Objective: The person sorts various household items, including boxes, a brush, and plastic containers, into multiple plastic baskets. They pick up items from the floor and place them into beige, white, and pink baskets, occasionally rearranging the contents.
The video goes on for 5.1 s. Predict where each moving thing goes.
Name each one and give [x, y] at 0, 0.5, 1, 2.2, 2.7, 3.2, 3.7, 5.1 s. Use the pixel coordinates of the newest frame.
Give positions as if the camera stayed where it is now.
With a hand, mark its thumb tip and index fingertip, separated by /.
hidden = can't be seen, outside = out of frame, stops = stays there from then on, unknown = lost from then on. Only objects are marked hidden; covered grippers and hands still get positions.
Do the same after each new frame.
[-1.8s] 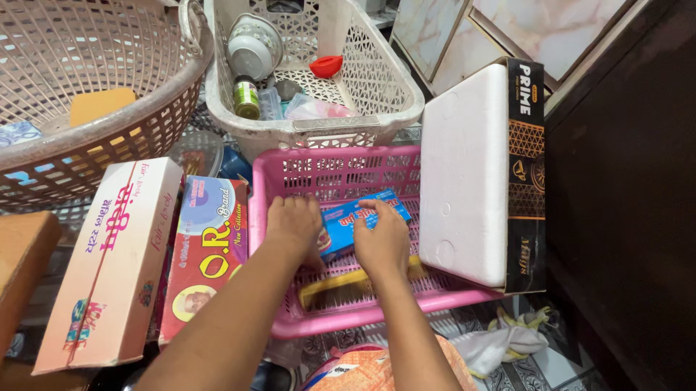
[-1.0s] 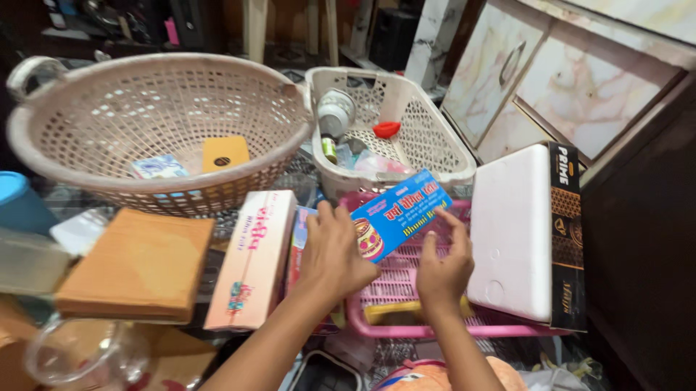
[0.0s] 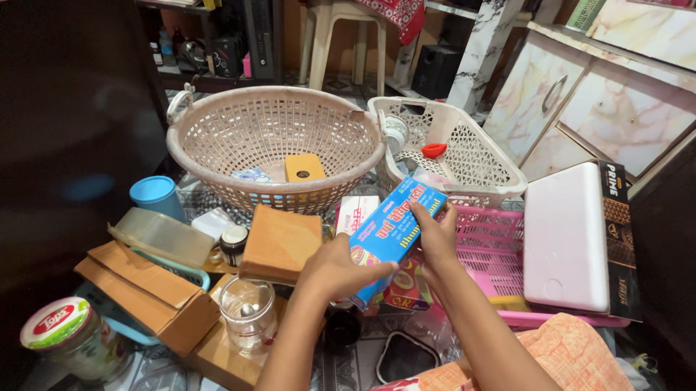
blue Bhumi Brand box: [391, 236] [396, 243] [347, 249] [341, 234] stops
black Prime mugs box: [582, 239] [582, 239] [582, 239] [582, 239] [582, 239] [580, 236] [584, 185] [208, 211]
left hand: [392, 272]/[349, 252] [383, 237]/[366, 245] [340, 243]/[319, 251] [363, 256]/[333, 228] [394, 263]/[373, 229] [394, 264]/[381, 228] [384, 252]/[375, 218] [227, 219]/[175, 189]
right hand: [413, 205]/[432, 201] [407, 225]/[403, 225] [349, 235]/[362, 234] [360, 226]/[376, 216] [477, 238]/[478, 226] [576, 286]/[640, 256] [571, 237]/[651, 213] [280, 303]/[268, 263]

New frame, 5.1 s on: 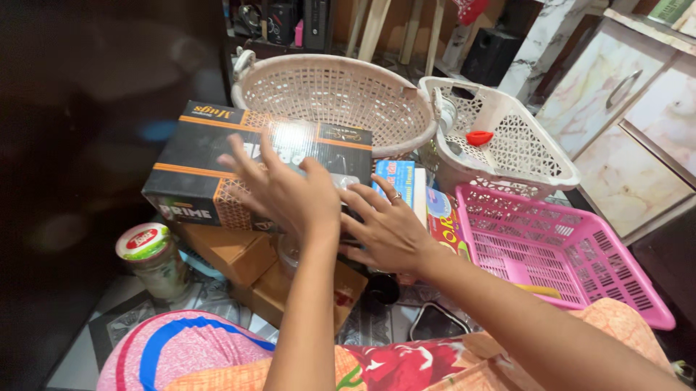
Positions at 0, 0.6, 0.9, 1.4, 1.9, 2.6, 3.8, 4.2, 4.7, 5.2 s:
black Prime mugs box: [261, 168] [251, 180] stops
yellow comb: [533, 290] [533, 290] [533, 290] [533, 290] [525, 280] [554, 209] [479, 153] [482, 186] [487, 193] [493, 195]
left hand: [304, 165]/[263, 132] [436, 197]/[434, 173] [469, 233]/[478, 208] [505, 271]/[509, 248] [507, 302]/[490, 277] [511, 229]/[499, 230] [469, 195]/[470, 202] [446, 182]/[428, 181] [443, 183]/[430, 173] [428, 167]/[428, 158]
right hand: [341, 247]/[334, 210] [503, 232]/[511, 197] [560, 252]/[568, 242] [556, 271]/[551, 251] [547, 281]/[552, 258] [560, 259]/[599, 242] [457, 172]/[452, 166] [468, 206]/[470, 189] [529, 208]/[530, 209] [541, 212]/[533, 209]

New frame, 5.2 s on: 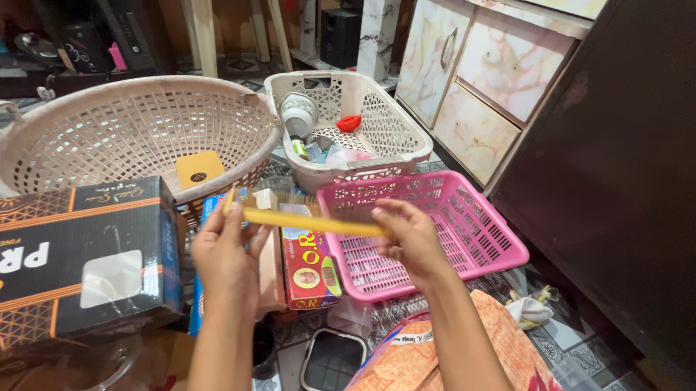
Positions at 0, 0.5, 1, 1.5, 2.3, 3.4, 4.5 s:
yellow comb: [310, 219] [397, 171] [402, 179] [397, 148] [346, 143] [348, 135] [334, 154]
left hand: [235, 205]/[238, 190] [332, 207]/[337, 185] [347, 168]/[335, 161] [346, 170]/[332, 168] [350, 168]/[337, 163] [343, 176]/[336, 156] [240, 269]/[230, 223]
right hand: [381, 211]/[377, 207] [400, 207]/[398, 194] [404, 211]/[405, 199] [397, 176]/[400, 165] [369, 150]/[367, 146] [356, 149]/[356, 152] [346, 238]/[329, 217]

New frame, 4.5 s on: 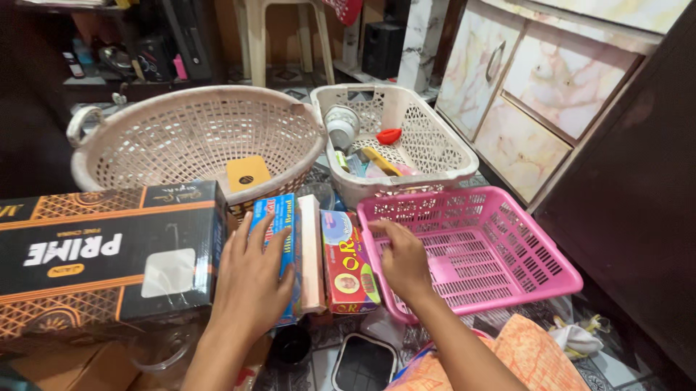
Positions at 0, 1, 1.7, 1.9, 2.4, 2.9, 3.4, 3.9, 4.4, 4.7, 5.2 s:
blue Bhumi Brand box: [276, 244] [279, 247] [313, 229] [336, 228] [349, 257] [319, 252] stops
black Prime mugs box: [98, 258] [98, 258] [98, 258] [98, 258] [86, 260] [70, 255] [184, 173] [277, 140] [239, 120] [216, 138] [191, 160]
left hand: [291, 268]/[284, 224] [312, 281]/[267, 233] [343, 270]/[303, 223] [355, 286]/[322, 226] [243, 264]/[218, 209] [217, 261]/[209, 208] [270, 256]/[275, 195] [254, 217]/[211, 166] [179, 189]/[165, 214] [180, 192]/[177, 210] [183, 183]/[183, 193]
right hand: [388, 246]/[372, 224] [400, 263]/[380, 243] [344, 256]/[339, 242] [343, 256]/[339, 243] [363, 260]/[369, 251] [372, 247]/[386, 230] [322, 185]/[281, 184] [308, 144]/[335, 147] [258, 103]/[301, 127] [234, 118]/[264, 136] [232, 170]/[246, 162]

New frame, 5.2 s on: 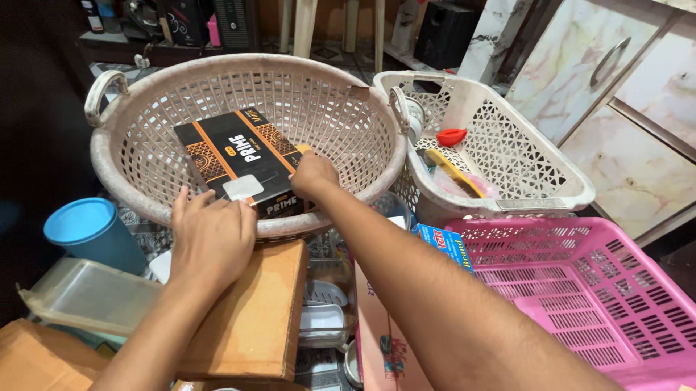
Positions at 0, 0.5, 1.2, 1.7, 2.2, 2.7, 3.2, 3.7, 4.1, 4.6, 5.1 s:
black Prime mugs box: [241, 161] [249, 163] [249, 166] [249, 166] [249, 166] [249, 166] [249, 166] [249, 166] [249, 166] [256, 152] [249, 161]
flat square brown box: [250, 310] [250, 310] [250, 310] [250, 310] [246, 331] [246, 319] [289, 311] [382, 338] [457, 265] [436, 150] [309, 125]
left hand: [246, 204]/[240, 213] [246, 205]/[228, 192] [226, 322]/[235, 282] [229, 363]/[217, 316] outside/[204, 317] outside/[214, 307] [313, 390]/[246, 285] outside/[409, 331] [380, 295]/[344, 212] [302, 195]/[273, 183] [267, 223]/[251, 198]
right hand: [290, 178]/[305, 169] [288, 182]/[298, 176] [343, 274]/[343, 241] [451, 303]/[436, 272] [443, 350]/[427, 328] [435, 353]/[422, 336] [437, 352]/[424, 336] [467, 315]/[463, 252] [500, 288]/[569, 224] [469, 174]/[489, 188] [319, 140]/[339, 104]

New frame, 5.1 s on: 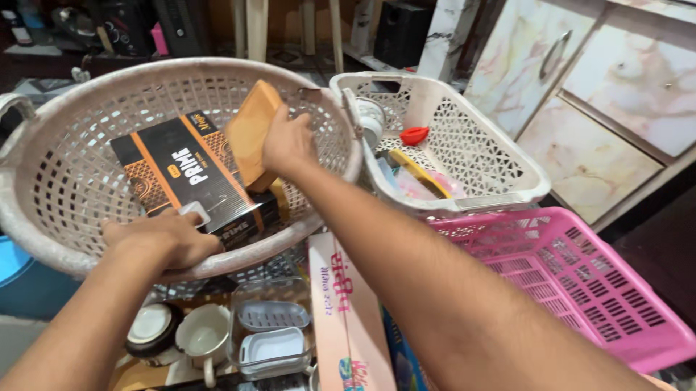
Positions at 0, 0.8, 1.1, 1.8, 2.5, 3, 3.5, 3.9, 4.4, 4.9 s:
flat square brown box: [256, 136] [282, 187] [278, 187] [285, 204] stops
long taped cardboard box: outside outside outside outside outside outside outside [219, 251] [336, 131] [287, 119]
left hand: [212, 246]/[197, 220] [216, 217]/[204, 203] [199, 220]/[199, 204] [218, 289]/[206, 260] outside outside outside outside/[219, 329] [250, 211]/[235, 166] [213, 244]/[215, 213]
right hand: [268, 151]/[286, 111] [317, 197]/[316, 182] [309, 196]/[312, 190] [302, 277]/[289, 237] [344, 387]/[330, 354] outside/[334, 362] [344, 388]/[334, 360] [290, 303]/[283, 240] [342, 148]/[340, 126] [281, 114]/[291, 121]

